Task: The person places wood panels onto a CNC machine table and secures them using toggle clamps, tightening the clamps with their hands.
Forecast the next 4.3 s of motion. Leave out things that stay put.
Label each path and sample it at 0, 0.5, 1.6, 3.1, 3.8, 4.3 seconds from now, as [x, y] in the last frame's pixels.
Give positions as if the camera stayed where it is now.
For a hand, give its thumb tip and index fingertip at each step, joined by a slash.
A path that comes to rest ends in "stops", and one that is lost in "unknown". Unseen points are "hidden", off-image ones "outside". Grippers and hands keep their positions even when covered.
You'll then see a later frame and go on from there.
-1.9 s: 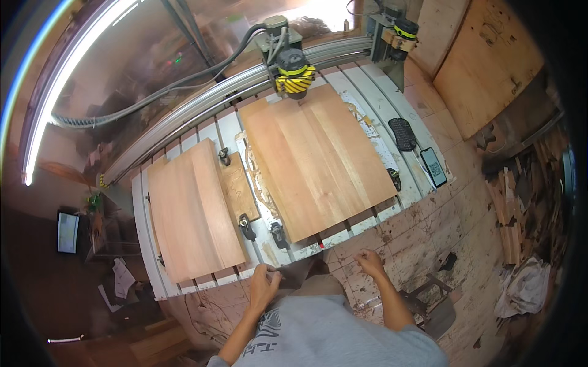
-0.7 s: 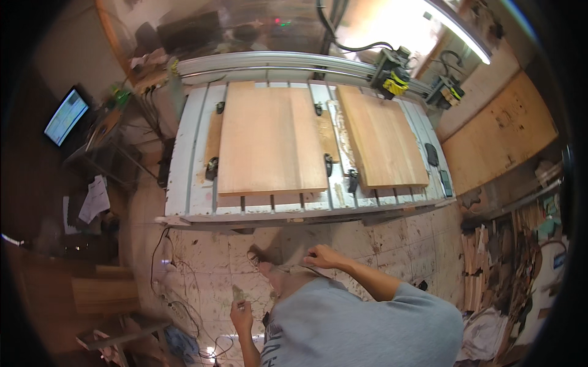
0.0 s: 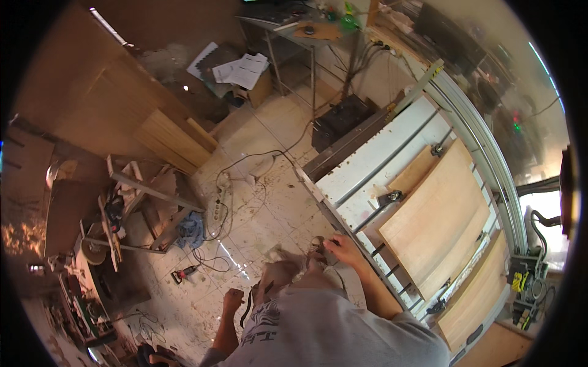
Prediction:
black curved hold-down clamp with bolt: hidden hidden hidden [250, 135] [313, 284] [377, 300]
black curved hold-down clamp with bolt: hidden hidden hidden [272, 128] [317, 301] [399, 344]
left hand: [242, 292]/[241, 294] [216, 277]/[216, 272] [207, 144]/[206, 149] [256, 122]/[261, 135] [308, 289]/[309, 285] [373, 302]/[372, 302]
right hand: [325, 243]/[330, 248] [276, 196]/[280, 203] [333, 114]/[349, 111] [259, 125]/[264, 132] [312, 292]/[305, 291] [395, 334]/[384, 334]

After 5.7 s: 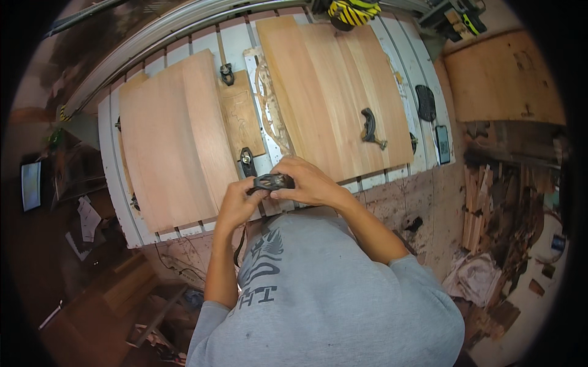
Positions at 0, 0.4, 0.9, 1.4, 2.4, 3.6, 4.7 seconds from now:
black curved hold-down clamp with bolt: [273, 183] [263, 126] [262, 133] [252, 133] [244, 135] [253, 27] hidden
left hand: [266, 192]/[268, 185] [257, 141]/[259, 137] [258, 144]/[261, 135] [250, 147]/[251, 128] [249, 149]/[259, 130] [208, 114]/[207, 112] [204, 114]/[204, 114]
right hand: [277, 194]/[278, 176] [272, 143]/[266, 109] [273, 132]/[271, 128] [260, 139]/[257, 125] [255, 150]/[254, 133] [252, 21]/[252, 21] [248, 3]/outside

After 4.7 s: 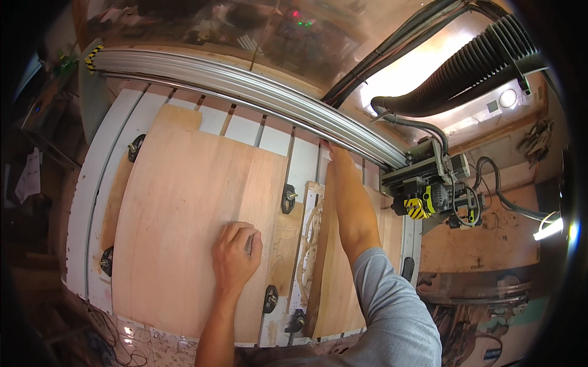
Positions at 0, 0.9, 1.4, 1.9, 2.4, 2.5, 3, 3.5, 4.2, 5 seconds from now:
black curved hold-down clamp with bolt: hidden [334, 151] [317, 171] [320, 180] [319, 181] [321, 183] [319, 176] stops
left hand: [255, 234]/[254, 233] [263, 236]/[261, 235] [252, 232]/[251, 232] [254, 232]/[253, 232] [307, 207]/[306, 194] [317, 199]/[314, 179] [316, 196]/[317, 162] [316, 195]/[317, 171] stops
right hand: [325, 122]/[333, 117] [327, 136]/[336, 124] [309, 158]/[317, 156] [323, 173]/[320, 165] [326, 175]/[325, 175] [327, 175]/[327, 175] [325, 174]/[325, 174] [334, 177]/[329, 172] [339, 176]/[332, 169] [337, 178]/[331, 174]

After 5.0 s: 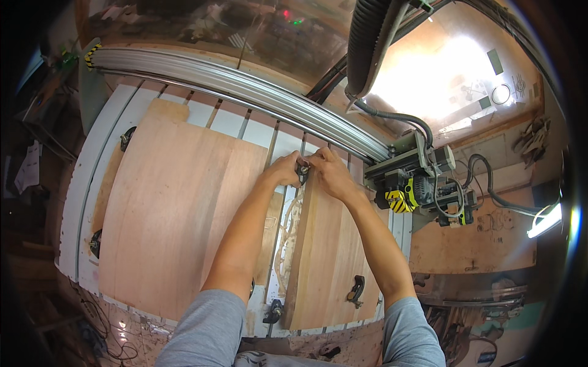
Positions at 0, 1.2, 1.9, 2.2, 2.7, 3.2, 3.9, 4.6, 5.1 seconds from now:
right hand: [319, 171]/[313, 167] [317, 174]/[311, 165] [319, 171]/[312, 166] [318, 167]/[313, 165] [318, 171]/[310, 163] [310, 171]/[305, 167] [310, 171]/[311, 167] [308, 164]/[313, 161] [307, 165]/[311, 164]

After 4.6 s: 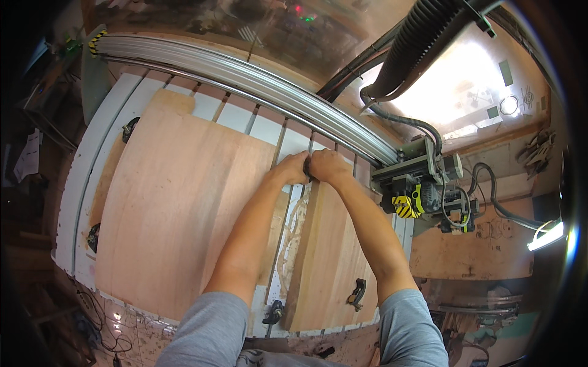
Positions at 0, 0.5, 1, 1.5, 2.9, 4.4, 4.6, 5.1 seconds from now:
black curved hold-down clamp with bolt: [307, 166] [307, 166] [306, 165] [305, 164] [293, 163] [306, 167] [322, 178] [322, 178]
left hand: [304, 183]/[306, 156] [304, 182]/[305, 158] [304, 182]/[304, 153] [304, 181]/[304, 157] [291, 163]/[291, 150] [299, 160]/[308, 150] [313, 182]/[317, 170] [344, 282]/[336, 283]
right hand: [312, 162]/[316, 159] [310, 163]/[315, 162] [316, 173]/[316, 169] [307, 162]/[314, 161] [366, 331]/[363, 335] [363, 335]/[364, 332] [363, 319]/[365, 316] [341, 295]/[345, 284]

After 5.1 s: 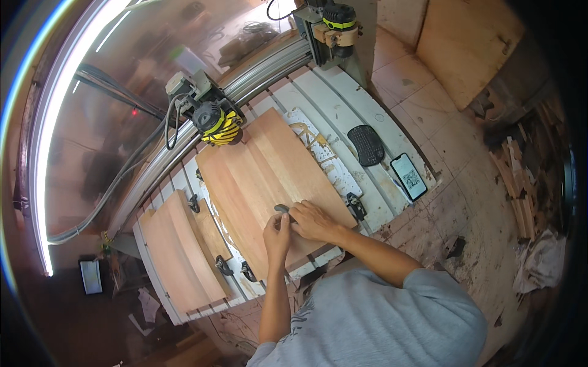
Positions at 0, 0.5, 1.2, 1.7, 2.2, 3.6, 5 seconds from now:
black curved hold-down clamp with bolt: [285, 211] [292, 202] [306, 197] [306, 198] [315, 194] [325, 204] [284, 89]
left hand: [283, 214]/[286, 217] [289, 201]/[289, 200] [305, 202]/[299, 195] [305, 203]/[299, 197] [312, 199]/[308, 192] [319, 211]/[324, 191] [296, 179]/[289, 173]
right hand: [292, 226]/[291, 213] [315, 204]/[312, 197] [327, 204]/[323, 195] [341, 195]/[330, 182] [334, 199]/[326, 191] [335, 217]/[332, 200] [286, 85]/[282, 85]

